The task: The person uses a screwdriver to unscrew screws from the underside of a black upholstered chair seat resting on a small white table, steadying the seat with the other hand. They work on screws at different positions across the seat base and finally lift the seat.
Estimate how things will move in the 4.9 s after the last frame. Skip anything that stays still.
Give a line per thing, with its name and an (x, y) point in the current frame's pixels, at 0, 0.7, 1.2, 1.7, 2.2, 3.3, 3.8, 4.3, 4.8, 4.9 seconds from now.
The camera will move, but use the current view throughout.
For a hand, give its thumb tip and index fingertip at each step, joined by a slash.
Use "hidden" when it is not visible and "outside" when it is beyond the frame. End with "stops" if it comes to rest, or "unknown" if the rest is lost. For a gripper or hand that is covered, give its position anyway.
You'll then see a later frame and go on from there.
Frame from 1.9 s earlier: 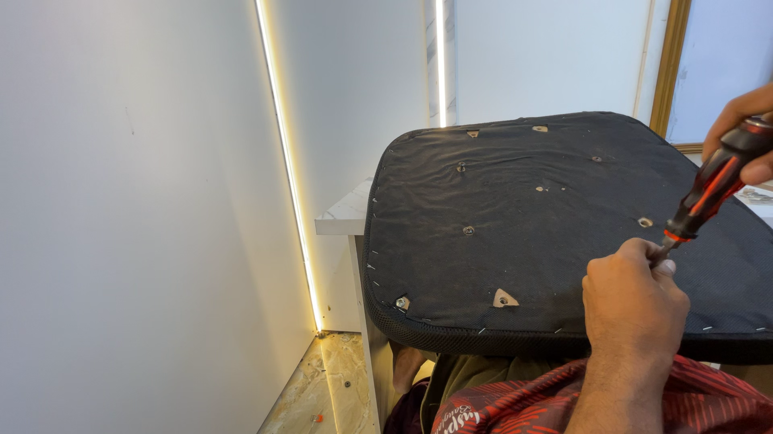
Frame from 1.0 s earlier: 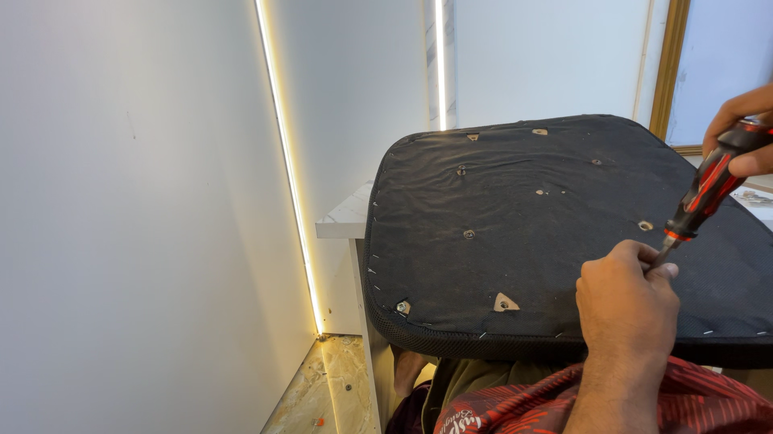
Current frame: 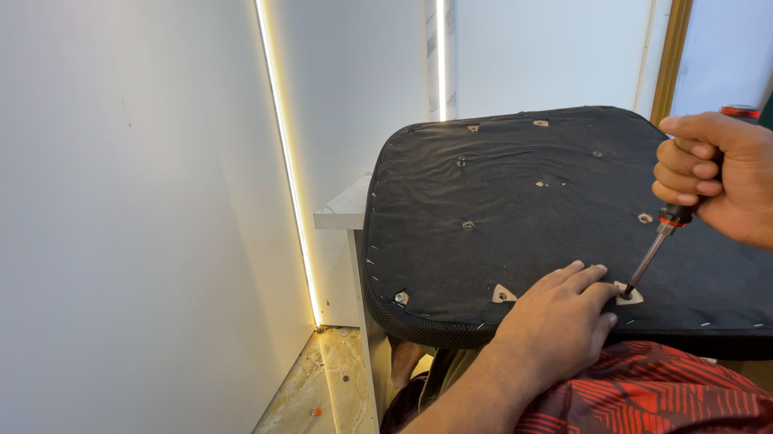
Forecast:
red and black screwdriver: (681, 205) (673, 208) (707, 220) (684, 218) (691, 216) (690, 213) (698, 214) stops
left hand: (614, 320)/(614, 287) (616, 356)/(621, 296) stops
right hand: (671, 121)/(715, 155) (639, 179)/(652, 179) (684, 170)/(728, 160) (697, 215)/(681, 177) (703, 176)/(708, 154) (720, 184)/(708, 152) (735, 183)/(710, 155) (725, 183)/(713, 154) (717, 169)/(715, 144) (725, 177)/(707, 153)

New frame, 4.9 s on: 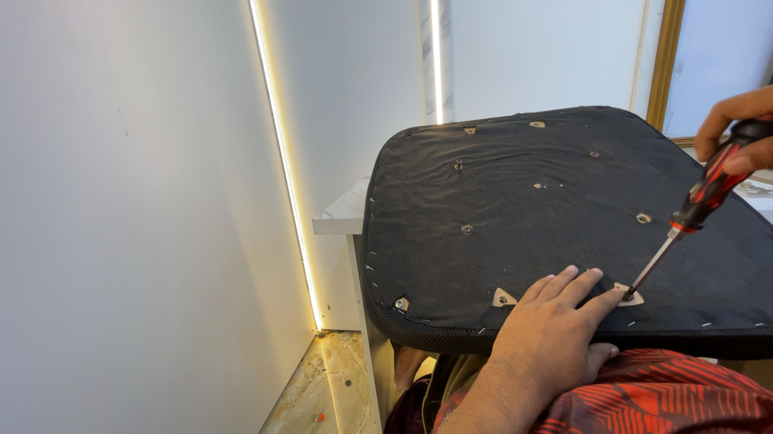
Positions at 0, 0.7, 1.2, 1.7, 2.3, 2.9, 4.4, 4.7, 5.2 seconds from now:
right hand: (721, 174)/(703, 150) (729, 179)/(700, 142) (709, 174)/(707, 150) (724, 170)/(702, 140) (721, 178)/(705, 142) (721, 166)/(715, 139) (717, 167)/(705, 138) stops

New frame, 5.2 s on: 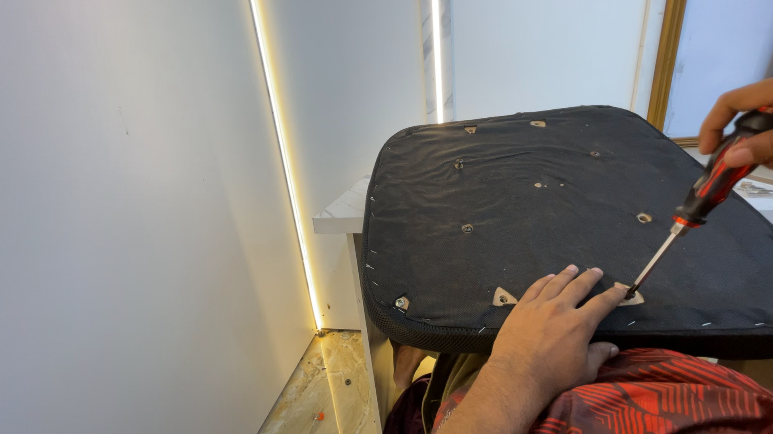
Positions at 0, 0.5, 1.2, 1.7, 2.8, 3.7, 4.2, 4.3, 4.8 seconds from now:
right hand: (722, 167)/(707, 141) (720, 163)/(718, 137) (727, 178)/(704, 148) (722, 155)/(718, 135) (732, 162)/(705, 136) (732, 169)/(709, 132) (728, 166)/(711, 138) (737, 166)/(710, 138) (725, 166)/(712, 137)

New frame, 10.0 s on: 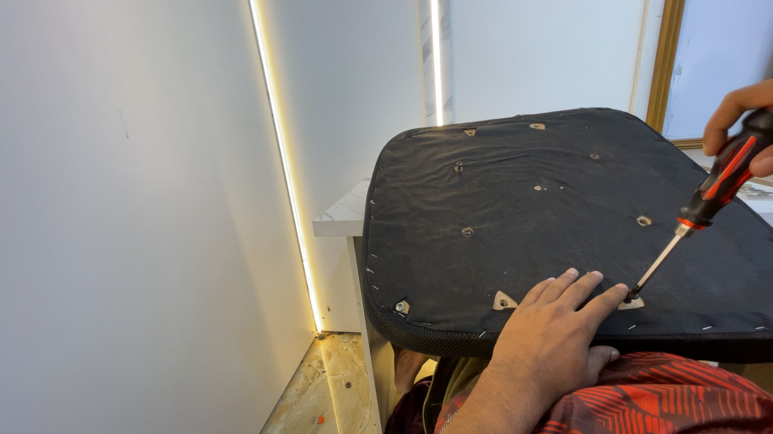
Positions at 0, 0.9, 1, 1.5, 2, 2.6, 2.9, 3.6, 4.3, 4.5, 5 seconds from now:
right hand: (735, 172)/(707, 140) (728, 161)/(707, 132) (732, 161)/(705, 129) (732, 162)/(708, 133) (721, 155)/(711, 129) (734, 158)/(717, 131) (725, 155)/(716, 131) (726, 156)/(712, 128) (716, 150)/(726, 127) (725, 164)/(712, 131) (721, 161)/(724, 129)

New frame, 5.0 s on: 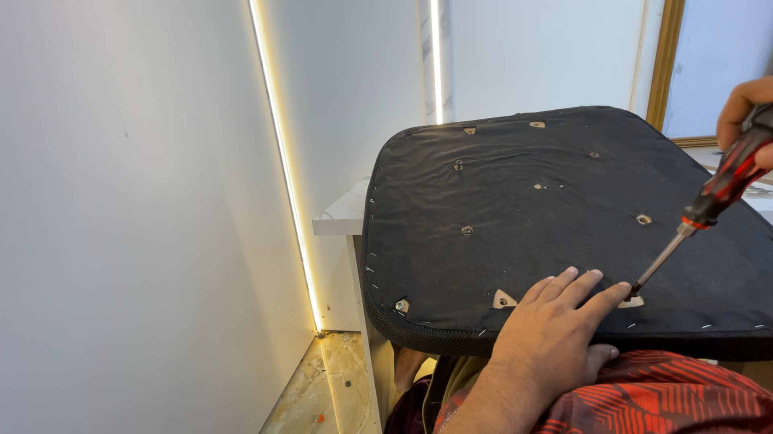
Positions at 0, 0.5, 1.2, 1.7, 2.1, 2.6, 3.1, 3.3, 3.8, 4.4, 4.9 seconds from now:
red and black screwdriver: (708, 206) (708, 200) (715, 204) (707, 201) (704, 204) (706, 200) (688, 199) (680, 198) (665, 195) (709, 212) (703, 196)
right hand: (721, 160)/(724, 127) (720, 162)/(717, 136) (726, 158)/(707, 119) (720, 159)/(720, 130) (721, 165)/(721, 129) (732, 165)/(707, 120) (722, 168)/(705, 133) (684, 167)/(703, 134) (677, 148)/(653, 128) (726, 152)/(708, 165) (698, 166)/(696, 160)

